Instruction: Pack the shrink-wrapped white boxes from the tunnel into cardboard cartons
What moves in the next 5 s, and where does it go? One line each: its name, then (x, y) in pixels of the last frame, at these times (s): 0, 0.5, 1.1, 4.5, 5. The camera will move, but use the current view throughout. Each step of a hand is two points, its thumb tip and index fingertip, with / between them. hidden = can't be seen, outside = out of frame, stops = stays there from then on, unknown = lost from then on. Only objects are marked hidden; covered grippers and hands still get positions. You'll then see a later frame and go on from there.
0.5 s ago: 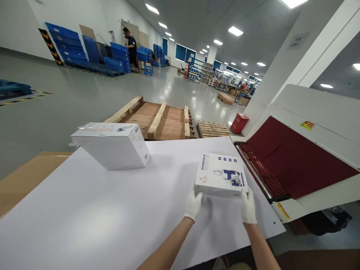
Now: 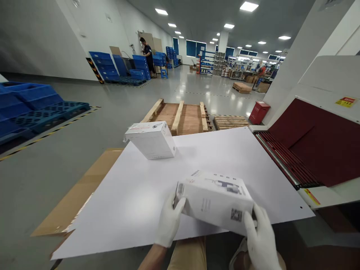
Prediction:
shrink-wrapped white box: (215, 200) (218, 193) (220, 192) outside outside
left hand: (183, 197)/(183, 191) (189, 183)/(185, 171) (204, 188)/(190, 180) outside unknown
right hand: (245, 211)/(246, 201) (242, 183)/(246, 172) (242, 183)/(246, 172) unknown

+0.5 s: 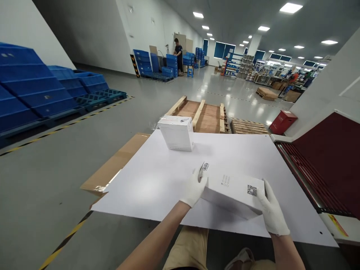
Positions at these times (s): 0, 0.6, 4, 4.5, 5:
shrink-wrapped white box: (232, 192) (234, 192) outside hidden hidden
left hand: (207, 175)/(204, 164) (220, 183)/(208, 174) outside unknown

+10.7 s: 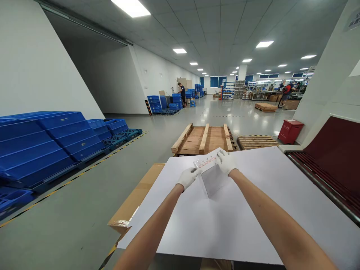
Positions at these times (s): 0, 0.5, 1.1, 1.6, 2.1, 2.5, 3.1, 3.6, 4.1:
white product box with torn wrap: (211, 173) (211, 171) (211, 171) (214, 173) (195, 170) (185, 169) stops
shrink-wrapped white box: hidden (318, 173) (318, 173) (318, 173) (318, 173) (298, 177) (284, 191) (269, 202) (274, 206)
clear plastic shrink film: (209, 173) (204, 171) (205, 192) (229, 223) (195, 209) stops
left hand: (202, 169)/(199, 173) (196, 167)/(197, 163) (205, 205)/(210, 207) (214, 177)/(213, 167) (190, 166)/(198, 154) (237, 190)/(236, 181) (234, 179)/(235, 176) (235, 177)/(234, 175) (252, 187)/(237, 176)
right hand: (218, 158)/(218, 155) (208, 167)/(209, 160) (210, 171)/(208, 161) (232, 200)/(229, 201) (233, 217)/(230, 209) (336, 182)/(330, 186) (303, 206)/(300, 206) (297, 200)/(294, 195) (298, 201)/(294, 197)

